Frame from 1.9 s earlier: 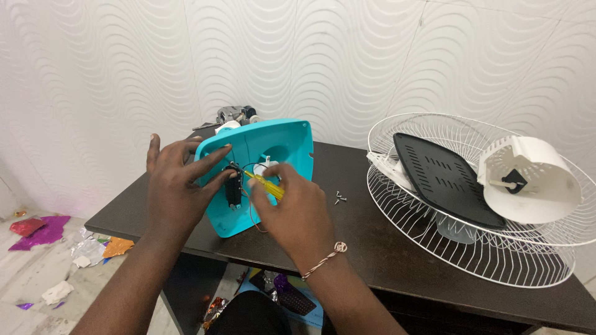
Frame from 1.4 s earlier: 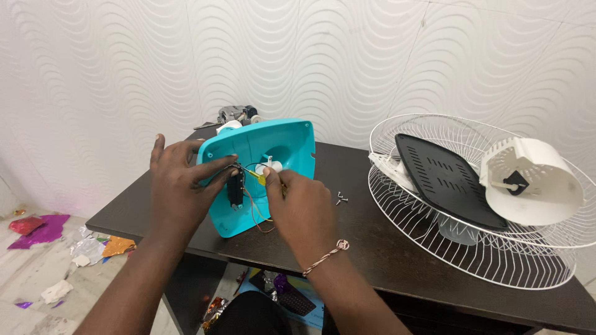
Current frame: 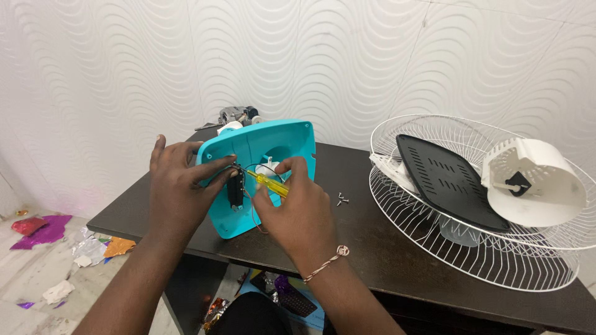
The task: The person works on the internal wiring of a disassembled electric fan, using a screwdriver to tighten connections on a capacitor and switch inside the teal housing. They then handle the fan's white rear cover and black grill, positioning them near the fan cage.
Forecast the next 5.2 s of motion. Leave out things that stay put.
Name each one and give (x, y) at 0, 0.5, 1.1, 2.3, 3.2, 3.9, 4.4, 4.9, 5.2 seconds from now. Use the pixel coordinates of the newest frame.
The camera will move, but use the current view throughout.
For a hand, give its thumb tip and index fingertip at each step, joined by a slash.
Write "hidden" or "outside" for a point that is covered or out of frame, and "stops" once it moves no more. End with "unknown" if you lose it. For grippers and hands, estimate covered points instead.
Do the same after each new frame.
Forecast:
teal fan base housing: (258, 175) (258, 174) (257, 176) (254, 169) (250, 168) (246, 168) stops
yellow screwdriver: (267, 183) (268, 183) (265, 183) (364, 195) (366, 195) (361, 199) stops
left hand: (234, 175)/(232, 162) (235, 175)/(232, 162) (235, 176)/(229, 158) (245, 208)/(218, 200) (240, 205)/(221, 212) (237, 207)/(216, 214) (235, 208)/(218, 216) stops
right hand: (258, 188)/(280, 171) (257, 189)/(277, 179) (262, 181)/(272, 191) (361, 199)/(365, 202) (363, 199)/(368, 198) (360, 199)/(362, 202) stops

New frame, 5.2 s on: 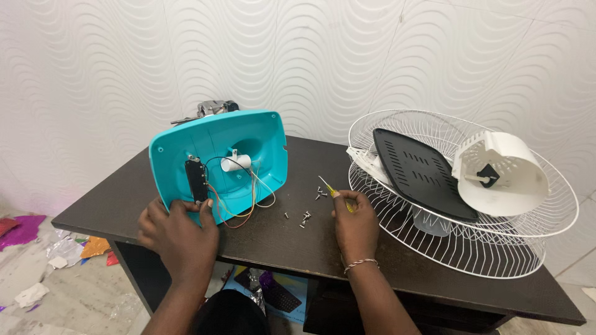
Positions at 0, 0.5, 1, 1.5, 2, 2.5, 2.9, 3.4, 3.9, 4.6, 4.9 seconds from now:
teal fan base housing: (220, 165) (220, 167) (216, 168) (219, 168) (221, 168) (218, 169) (213, 170) (208, 168) (201, 167) (209, 166) (211, 167)
left hand: (209, 208)/(194, 216) (210, 208)/(193, 215) (204, 208)/(189, 213) (206, 208)/(191, 213) (208, 209)/(196, 214) (206, 207)/(190, 212) (199, 207)/(180, 216) (192, 205)/(180, 214) (191, 205)/(174, 213) (196, 207)/(181, 211) (199, 209)/(181, 209)
right hand: (336, 196)/(337, 198) (334, 194)/(337, 196) (334, 197)/(336, 197) (335, 196)/(336, 198) (333, 197)/(335, 198) (333, 197)/(336, 197) (333, 197)/(335, 197) (334, 198)/(338, 199) (333, 203)/(338, 200) (327, 204)/(334, 200) (319, 207)/(329, 202)

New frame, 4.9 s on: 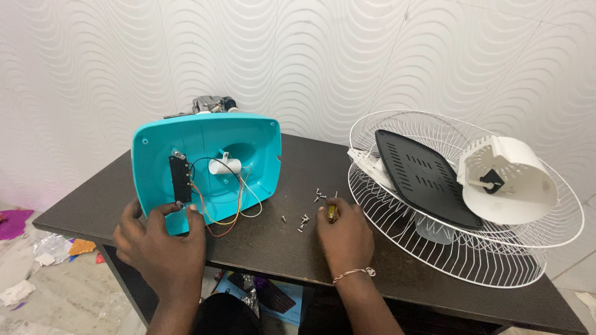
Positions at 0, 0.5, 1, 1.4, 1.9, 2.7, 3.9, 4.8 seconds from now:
teal fan base housing: (207, 169) (213, 170) (217, 170) (222, 169) (220, 168) (220, 167) (236, 170) (239, 167)
small metal screw: hidden hidden hidden hidden hidden (312, 229) (309, 228) (224, 206)
left hand: (193, 214)/(175, 214) (191, 216)/(185, 214) (197, 215)/(189, 214) (202, 214)/(193, 213) (202, 215)/(194, 211) (203, 213)/(194, 210) (217, 213)/(180, 190) (221, 213)/(189, 187)
right hand: (320, 213)/(330, 208) (323, 216)/(328, 211) (323, 217)/(328, 212) (323, 219)/(328, 212) (305, 228)/(307, 223) (323, 219)/(324, 215) (310, 229)/(317, 225) (225, 210)/(229, 212)

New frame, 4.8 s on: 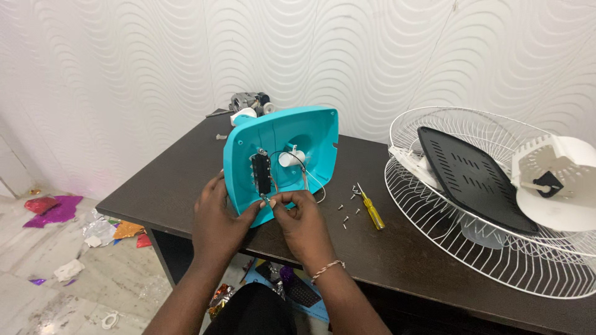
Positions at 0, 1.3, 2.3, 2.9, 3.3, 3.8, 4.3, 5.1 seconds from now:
yellow screwdriver: (371, 207) (371, 207) (371, 212) (383, 206) (337, 197) (297, 217) (299, 216) (301, 220)
right hand: (270, 203)/(272, 205) (275, 216)/(280, 212) (367, 227)/(381, 214) (387, 220)/(394, 222) (348, 212)/(347, 192) (309, 228)/(306, 215) (309, 226)/(307, 217) (304, 232)/(313, 218)

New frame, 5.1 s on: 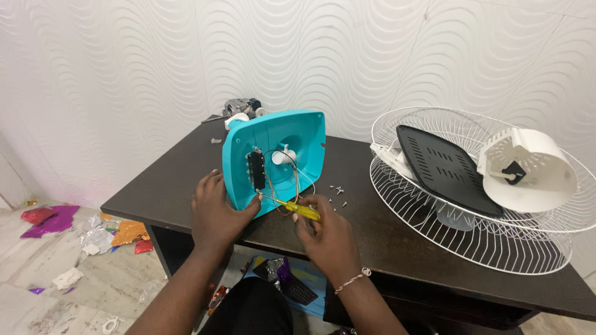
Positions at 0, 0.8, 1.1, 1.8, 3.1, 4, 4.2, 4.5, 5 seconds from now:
left hand: (261, 201)/(236, 180) (261, 200)/(237, 183) (260, 201)/(236, 183) (259, 199)/(238, 182) (258, 201)/(239, 185) (259, 201)/(241, 186) stops
right hand: (296, 217)/(304, 206) (291, 213)/(301, 206) (292, 205)/(304, 209) (287, 201)/(297, 211) (288, 207)/(296, 208) (280, 213)/(297, 208) (285, 216)/(292, 212) (292, 211)/(298, 224) (292, 219)/(296, 209)

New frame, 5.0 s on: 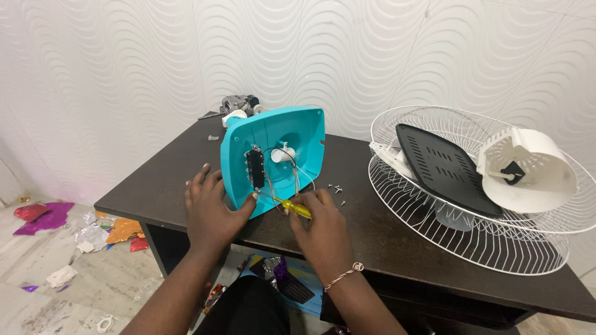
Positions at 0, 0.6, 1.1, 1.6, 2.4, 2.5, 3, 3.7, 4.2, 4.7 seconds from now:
left hand: (255, 198)/(238, 186) (255, 195)/(238, 180) (255, 196)/(236, 184) (254, 196)/(238, 185) (254, 198)/(238, 185) (254, 198)/(238, 186) (253, 199)/(238, 184) (258, 190)/(235, 179) (259, 191)/(236, 177) (259, 192)/(237, 173)
right hand: (290, 215)/(294, 204) (282, 203)/(295, 201) (279, 208)/(290, 205) (277, 209)/(289, 205) (282, 204)/(288, 206) (282, 203)/(288, 204) (281, 205)/(288, 203) (280, 205)/(288, 205) (280, 198)/(281, 215) (277, 205)/(283, 202)

